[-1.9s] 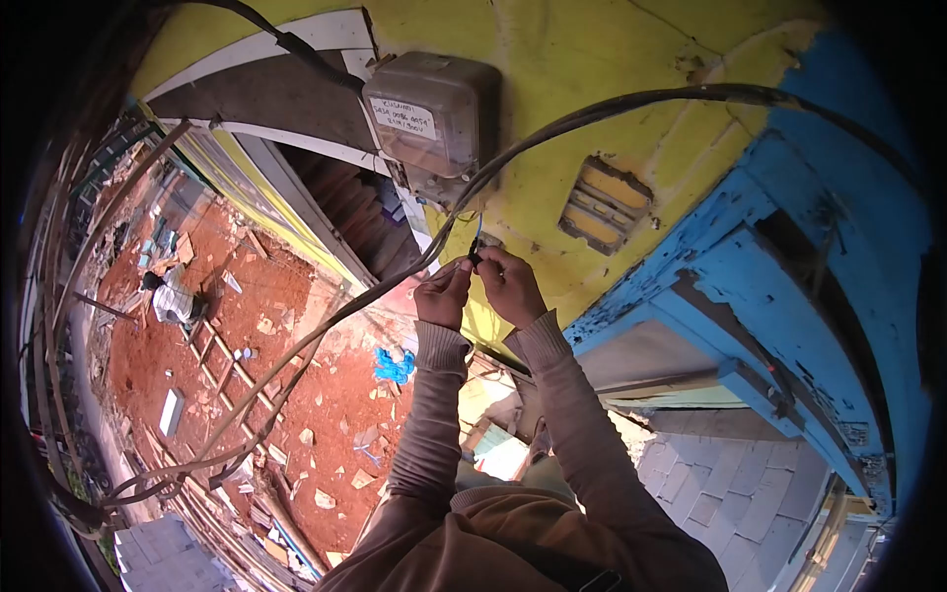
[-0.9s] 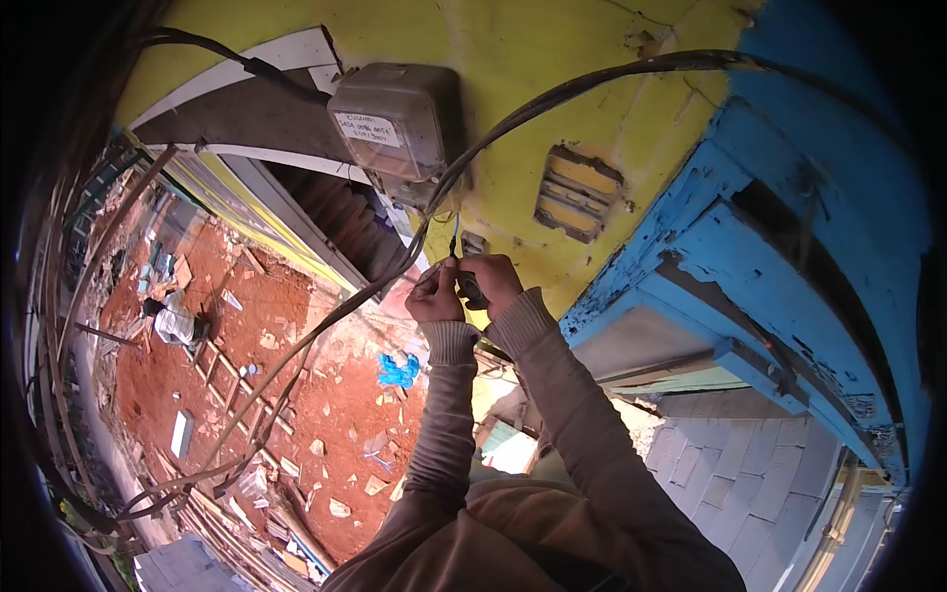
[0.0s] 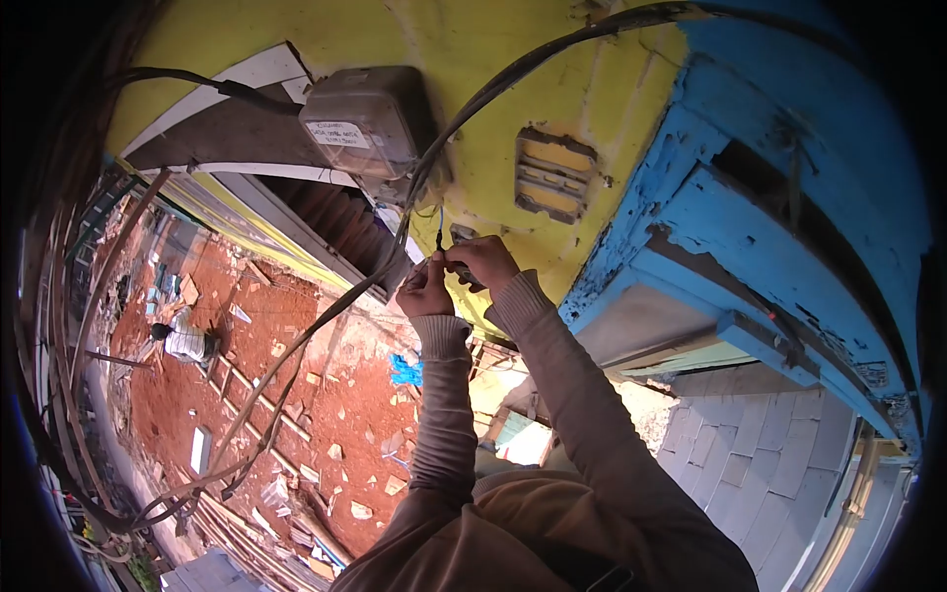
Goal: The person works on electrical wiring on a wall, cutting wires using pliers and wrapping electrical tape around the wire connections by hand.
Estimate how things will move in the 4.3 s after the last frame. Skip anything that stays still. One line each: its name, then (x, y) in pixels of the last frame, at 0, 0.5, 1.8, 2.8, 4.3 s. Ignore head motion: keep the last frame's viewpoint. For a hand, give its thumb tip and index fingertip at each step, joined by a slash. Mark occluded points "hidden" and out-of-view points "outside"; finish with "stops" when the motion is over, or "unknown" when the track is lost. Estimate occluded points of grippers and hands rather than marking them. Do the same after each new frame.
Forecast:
black electrical tape roll: (466, 275) (463, 275) (628, 353) (702, 293) (700, 267)
white cable with taped wire ends: (438, 255) (442, 253) (438, 268) (592, 486) (440, 272)
left hand: (436, 255)/(440, 259) (441, 251)/(444, 254) (462, 275)/(434, 270) (664, 590)/(623, 451) (455, 330)/(446, 324)
right hand: (447, 260)/(449, 267) (446, 250)/(451, 262) (612, 353)/(611, 351) (671, 297)/(718, 272) (733, 319)/(758, 314)

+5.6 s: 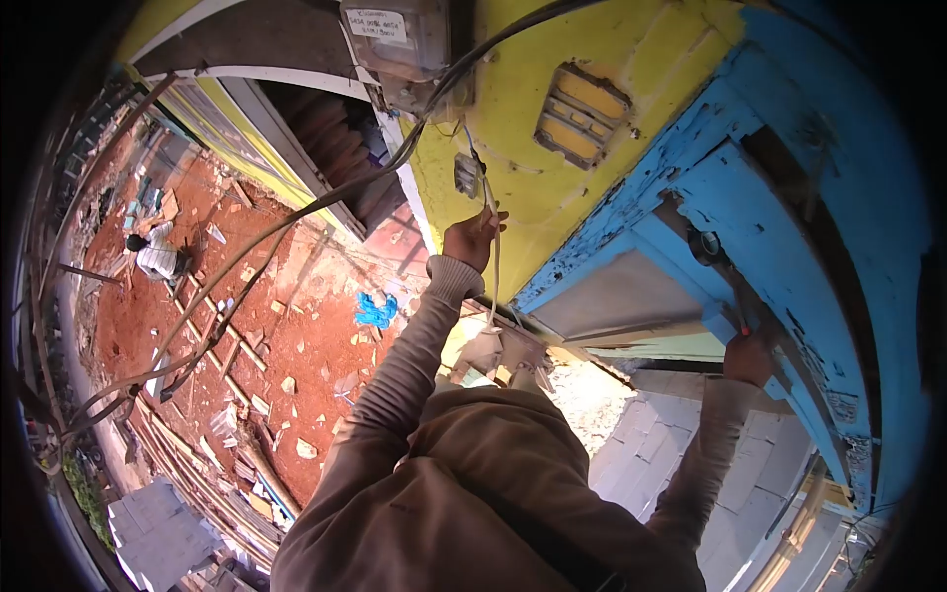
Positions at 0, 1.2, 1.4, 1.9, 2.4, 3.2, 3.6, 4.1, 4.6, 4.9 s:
pliers with black and orange handles: (740, 324) (687, 332) (664, 327) (661, 332) (655, 336) (554, 241) (519, 213) (452, 200) (441, 198) (442, 192)
white cable with taped wire ends: (487, 192) (468, 189) (471, 192) (473, 184) (476, 188) (487, 188) (496, 172) (512, 184) stops
left hand: (494, 217)/(493, 203) (456, 192)/(450, 167) (456, 185)/(465, 164) (465, 167)/(474, 165) (463, 159)/(475, 158) (482, 193)/(490, 183) (507, 184)/(513, 186) (513, 205)/(524, 206) stops
right hand: (748, 331)/(768, 317) (673, 344)/(665, 337) (649, 339)/(638, 332) (644, 345)/(631, 340) (637, 348)/(623, 345) (545, 273)/(529, 258) (515, 254)/(507, 236) (437, 234)/(428, 213) (430, 232)/(417, 199) (429, 223)/(418, 192)

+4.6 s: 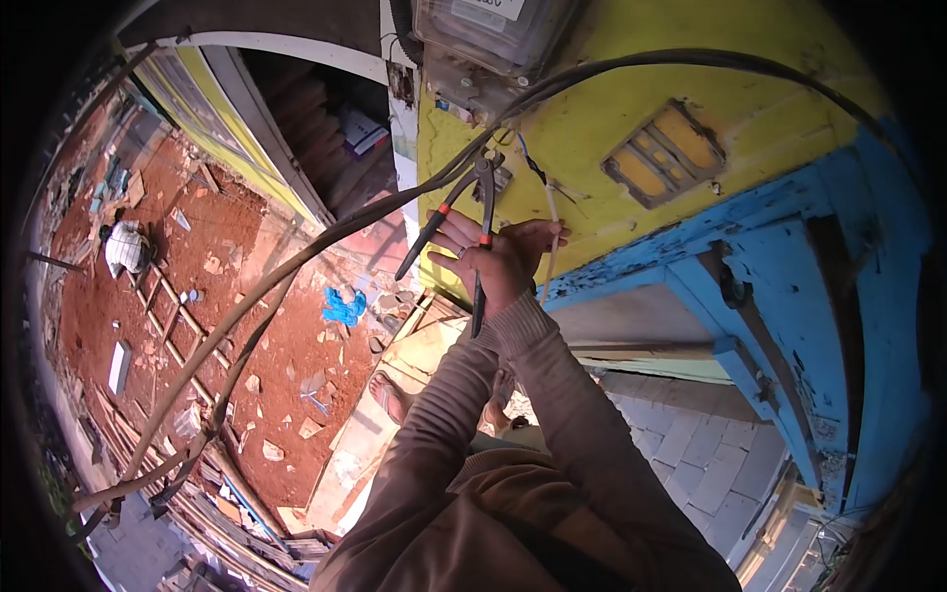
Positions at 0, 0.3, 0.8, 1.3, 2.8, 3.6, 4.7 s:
pliers with black and orange handles: (468, 212) (470, 204) (498, 216) (550, 215) (567, 243) (586, 261) (565, 230)
white cable with taped wire ends: (552, 203) (554, 203) (538, 198) (477, 204) (490, 190) (478, 176) (485, 166)
left hand: (549, 225)/(555, 225) (549, 229)/(555, 226) (529, 247)/(539, 245) (462, 216)/(463, 219) (488, 203)/(500, 195) (489, 175)/(474, 186) (497, 164)/(471, 174)
right hand: (464, 256)/(443, 212) (464, 245)/(445, 203) (493, 259)/(476, 226) (562, 253)/(536, 236) (575, 282)/(546, 251) (593, 312)/(566, 265) (567, 269)/(562, 220)

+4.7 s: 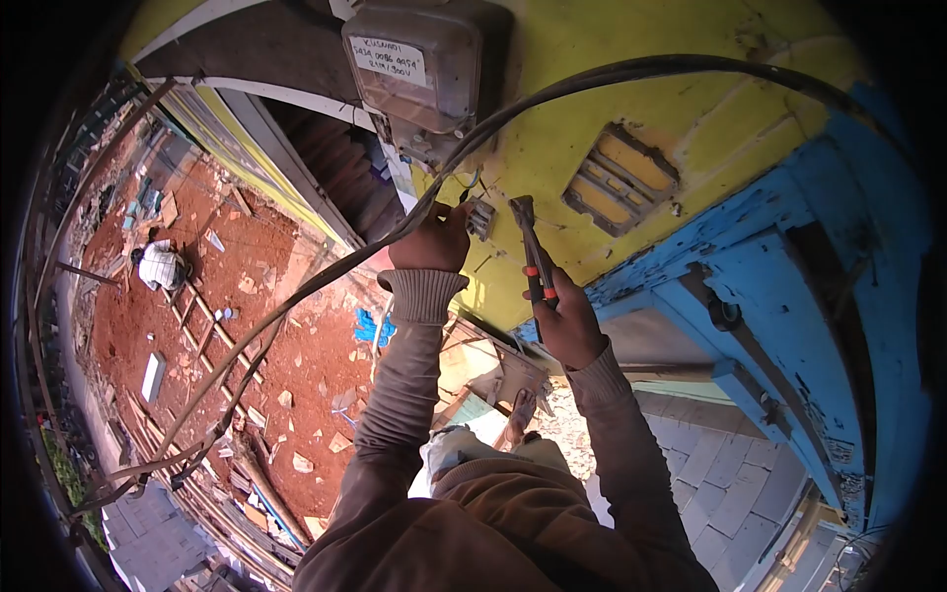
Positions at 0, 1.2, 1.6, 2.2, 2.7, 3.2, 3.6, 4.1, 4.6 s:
pliers with black and orange handles: (537, 262) (548, 277) (530, 257) (548, 251) (537, 256) (530, 245) stops
left hand: (467, 205)/(446, 215) (462, 203)/(442, 210) (462, 202)/(444, 210) (460, 201)/(438, 209) (460, 202)/(439, 212) (463, 198)/(442, 203) (465, 195)/(445, 200) stops
right hand: (541, 300)/(533, 253) (567, 329)/(556, 302) (545, 285)/(556, 251) (567, 294)/(573, 272) (550, 308)/(536, 290) (551, 290)/(533, 271) (554, 288)/(538, 279) (555, 286)/(545, 279) (551, 277)/(547, 272)

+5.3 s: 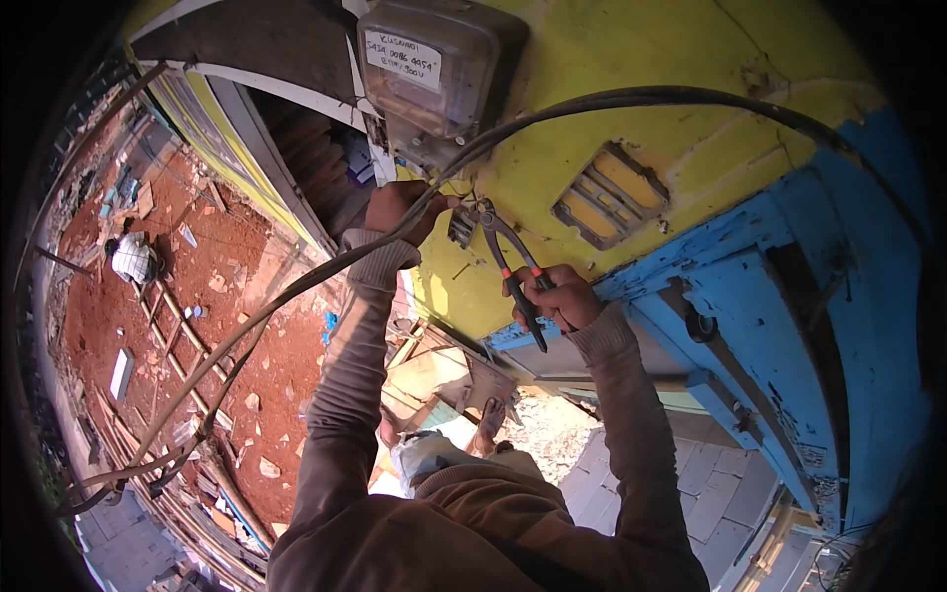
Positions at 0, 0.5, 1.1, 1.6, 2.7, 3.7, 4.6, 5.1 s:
left hand: (456, 199)/(432, 203) (458, 206)/(443, 208) (455, 204)/(441, 207) (458, 203)/(439, 213) (456, 202)/(439, 214) (456, 205)/(435, 224) (457, 205)/(441, 219) (458, 204)/(443, 220)
right hand: (531, 296)/(523, 298) (521, 318)/(504, 306) (523, 327)/(509, 306) (513, 301)/(532, 261) (509, 303)/(505, 299) (504, 328)/(526, 279) (504, 313)/(514, 279) (510, 315)/(511, 290)

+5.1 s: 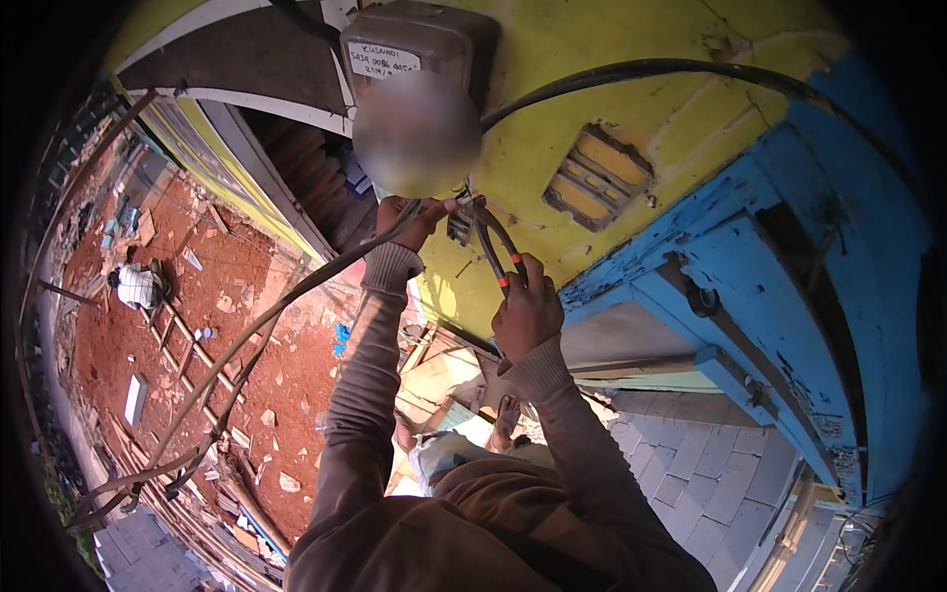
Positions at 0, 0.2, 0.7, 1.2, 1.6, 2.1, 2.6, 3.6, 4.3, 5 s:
pliers with black and orange handles: (502, 252) (496, 253) (488, 268) (503, 249) (503, 249) (492, 261) (500, 269) (503, 250) (493, 258) (503, 254)
right hand: (512, 305)/(511, 279) (509, 310)/(500, 292) (493, 329)/(479, 299) (511, 295)/(530, 256) (513, 295)/(525, 256) (499, 309)/(488, 288) (502, 323)/(500, 282) (505, 284)/(528, 253) (504, 306)/(497, 282) (514, 306)/(511, 280)

